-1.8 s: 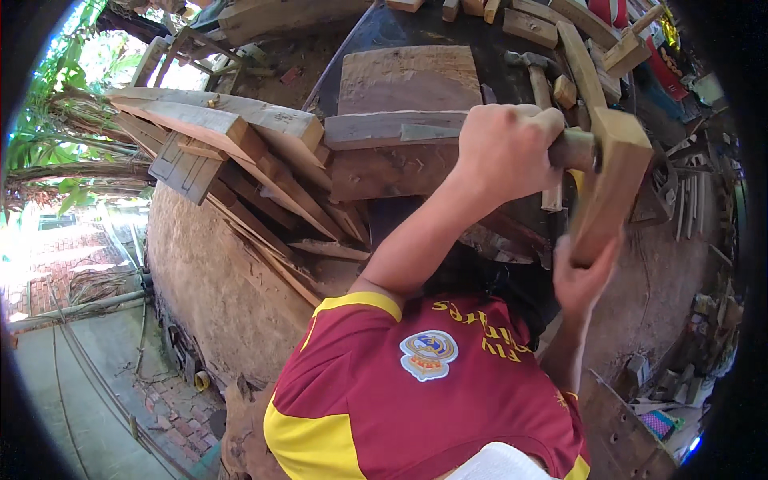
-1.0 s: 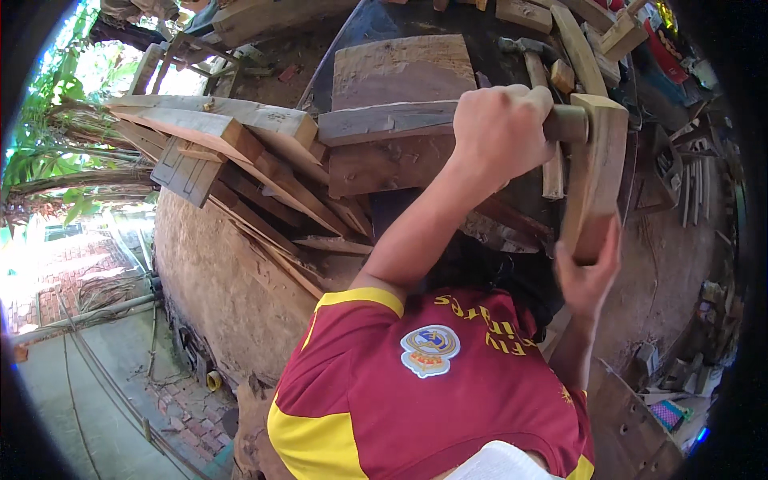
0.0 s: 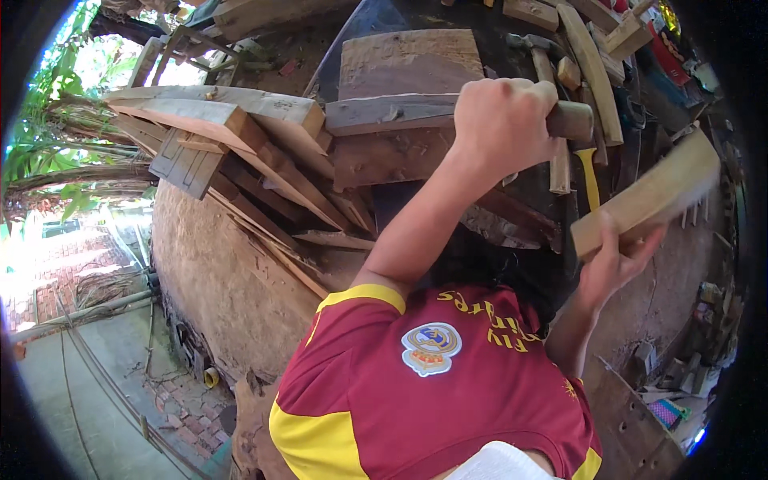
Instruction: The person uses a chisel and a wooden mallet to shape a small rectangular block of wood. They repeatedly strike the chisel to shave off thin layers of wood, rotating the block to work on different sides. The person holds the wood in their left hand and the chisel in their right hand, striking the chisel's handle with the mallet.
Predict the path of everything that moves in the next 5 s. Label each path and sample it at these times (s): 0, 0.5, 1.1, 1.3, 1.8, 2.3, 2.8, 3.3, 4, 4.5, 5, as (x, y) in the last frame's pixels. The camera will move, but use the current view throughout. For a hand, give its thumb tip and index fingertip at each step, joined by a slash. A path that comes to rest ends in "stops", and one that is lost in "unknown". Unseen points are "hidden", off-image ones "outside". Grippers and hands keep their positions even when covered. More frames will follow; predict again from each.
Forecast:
wooden-handled chisel: (494, 118) (484, 113) (480, 124) (481, 120) (475, 119) (484, 135) (485, 128) (477, 123) (471, 120) (466, 121) (458, 120)
wooden block mallet: (648, 194) (635, 164) (637, 198) (654, 222) (623, 158) (629, 203) (625, 155) (634, 172) (598, 155) (656, 195) (646, 203)
left hand: (545, 126)/(536, 108) (535, 114)/(524, 97) (528, 141)/(524, 117) (531, 133)/(523, 113) (524, 128)/(517, 106) (536, 163)/(538, 133) (536, 148)/(532, 120) (532, 142)/(525, 119) (522, 136)/(514, 114) (519, 136)/(509, 113) (511, 132)/(502, 112)
right hand: (595, 218)/(636, 201) (574, 218)/(632, 191) (600, 236)/(642, 213) (601, 213)/(647, 200) (578, 212)/(625, 198) (591, 225)/(633, 207) (601, 203)/(651, 202) (588, 214)/(630, 202) (566, 209)/(614, 185) (599, 212)/(633, 202) (599, 203)/(639, 197)

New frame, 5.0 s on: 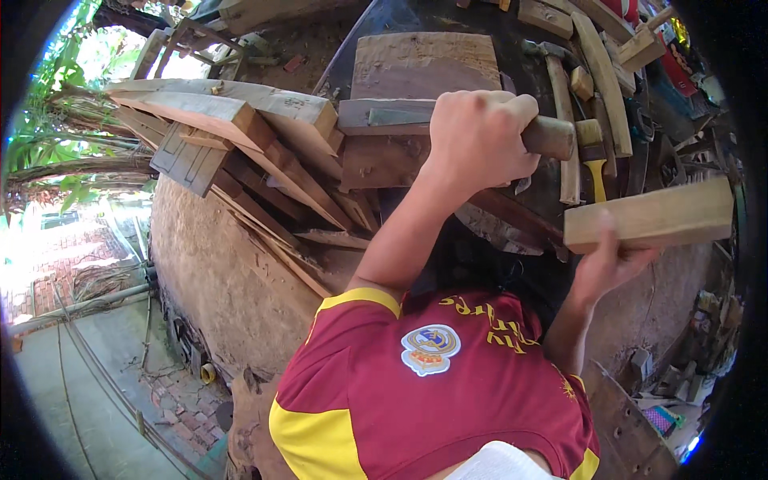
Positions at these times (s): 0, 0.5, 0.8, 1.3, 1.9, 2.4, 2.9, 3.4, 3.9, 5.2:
wooden-handled chisel: (473, 126) (489, 193) (542, 209) (545, 126) (548, 112) (542, 117) (531, 114) (530, 111) (526, 110) (536, 125)
wooden block mallet: (650, 216) (636, 221) (636, 225) (664, 235) (693, 248) (684, 183) (630, 159) (678, 191) (674, 174) (665, 194)
left hand: (524, 141)/(517, 121) (533, 226)/(536, 208) (568, 265)/(584, 242) (592, 147)/(585, 123) (603, 120)/(590, 103) (597, 136)/(586, 113) (586, 128)/(576, 110) (586, 126)/(576, 108) (584, 123)/(571, 106) (590, 144)/(584, 122)
right hand: (606, 215)/(643, 210) (589, 242)/(626, 227) (582, 257)/(618, 237) (628, 256)/(657, 241) (685, 232)/(700, 231) (640, 204)/(673, 196) (621, 211)/(651, 193) (644, 208)/(672, 202) (633, 198)/(667, 194) (635, 214)/(666, 202)

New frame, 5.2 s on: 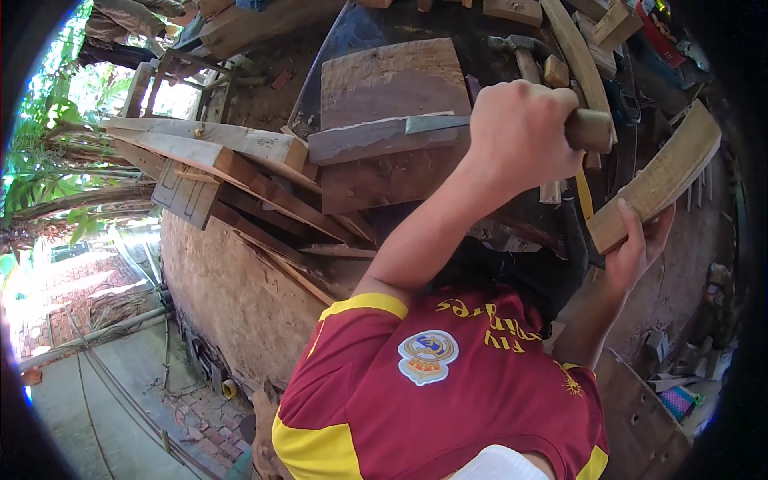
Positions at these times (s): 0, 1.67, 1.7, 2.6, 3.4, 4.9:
wooden-handled chisel: (509, 126) (494, 101) (494, 101) (499, 92) (499, 100) (486, 106)
wooden block mallet: (658, 178) (677, 177) (677, 178) (680, 140) (656, 121) (596, 121)
left hand: (568, 137)/(559, 115) (557, 92)/(542, 80) (557, 93)/(542, 80) (558, 86)/(543, 75) (559, 97)/(547, 82) (548, 98)/(536, 85)
right hand: (627, 202)/(660, 185) (644, 189)/(684, 183) (645, 190)/(684, 184) (649, 168)/(695, 169) (619, 174)/(661, 156) (595, 186)/(639, 158)

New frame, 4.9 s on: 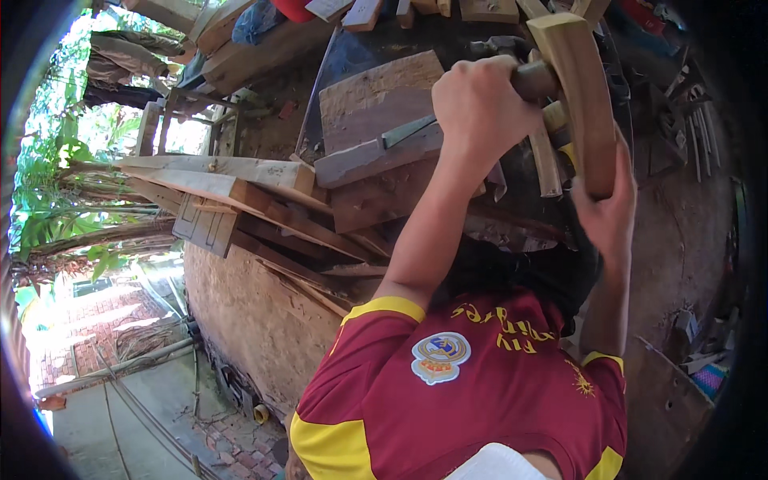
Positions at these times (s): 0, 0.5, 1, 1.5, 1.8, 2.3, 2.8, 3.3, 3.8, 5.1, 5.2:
wooden-handled chisel: (470, 108) (463, 109) (482, 125) (487, 107) (482, 109) (474, 113) (497, 121) (493, 105) (484, 110) (485, 116) (488, 115)
wooden block mallet: (582, 102) (621, 91) (616, 122) (690, 161) (609, 95) (660, 111) (658, 150) (696, 187) (616, 104) (660, 125) (681, 166)
left hand: (528, 89)/(514, 79) (522, 94)/(508, 84) (545, 118)/(529, 105) (548, 96)/(531, 79) (546, 100)/(528, 83) (535, 103)/(517, 88) (561, 120)/(546, 100) (552, 93)/(535, 77) (546, 102)/(529, 86) (550, 122)/(536, 106) (551, 123)/(537, 107)
right hand: (592, 167)/(631, 130) (609, 159)/(639, 125) (586, 177)/(625, 142) (664, 163)/(700, 156) (605, 163)/(649, 128) (629, 165)/(661, 145) (625, 176)/(658, 157) (664, 165)/(699, 172) (601, 166)/(638, 132) (621, 168)/(660, 148) (622, 167)/(662, 156)

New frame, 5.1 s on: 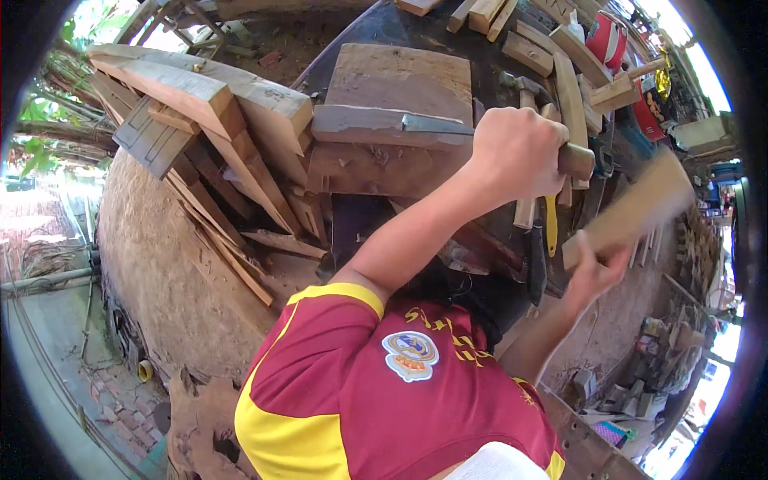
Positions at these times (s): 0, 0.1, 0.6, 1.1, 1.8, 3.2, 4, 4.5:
wooden-handled chisel: (498, 139) (500, 140) (489, 129) (492, 124) (480, 106) (487, 116) (486, 116) (469, 113)
wooden block mallet: (631, 209) (638, 245) (587, 193) (626, 215) (629, 180) (634, 196) (630, 192) (602, 170)
left hand: (552, 169)/(546, 151) (552, 170)/(546, 152) (544, 158)/(538, 139) (543, 153)/(540, 131) (537, 119)/(529, 105) (542, 134)/(537, 118) (536, 138)/(532, 121) (530, 129)/(525, 109)
right hand: (584, 229)/(623, 226) (587, 228)/(623, 232) (556, 239)/(600, 226) (575, 228)/(613, 222) (585, 193)/(619, 187) (587, 209)/(625, 201) (583, 207)/(621, 205) (565, 214)/(605, 203)

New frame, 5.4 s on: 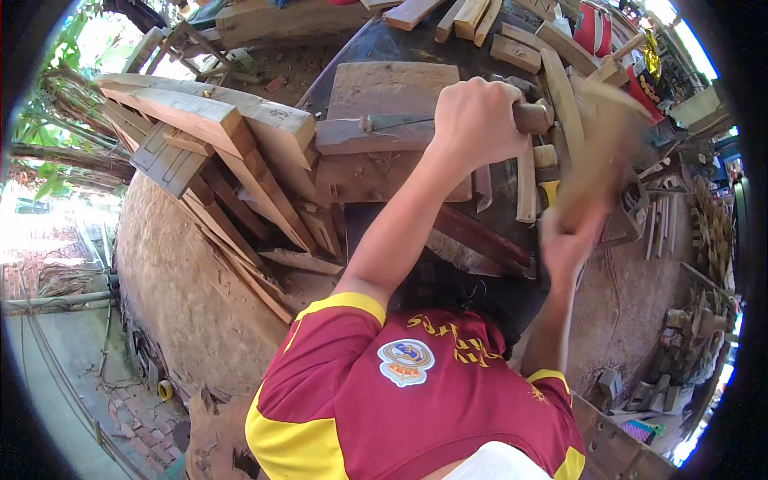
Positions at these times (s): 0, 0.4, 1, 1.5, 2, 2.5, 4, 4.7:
wooden-handled chisel: (458, 120) (445, 123) (440, 123) (438, 120) (458, 129) (481, 143) (474, 135) (461, 259)
wooden block mallet: (600, 156) (553, 155) (606, 193) (601, 207) (581, 219) (544, 220) (602, 183) (614, 232)
left hand: (515, 131)/(509, 112) (507, 127)/(502, 109) (498, 134)/(492, 112) (496, 132)/(488, 113) (509, 138)/(508, 122) (540, 167)/(533, 146) (532, 153)/(528, 140) (500, 303)/(507, 286)
right hand: (559, 209)/(605, 189) (542, 210)/(586, 182) (549, 218)/(600, 210) (560, 234)/(605, 215) (541, 256)/(582, 227) (512, 263)/(547, 224) (575, 232)/(614, 210) (584, 262)/(615, 248)

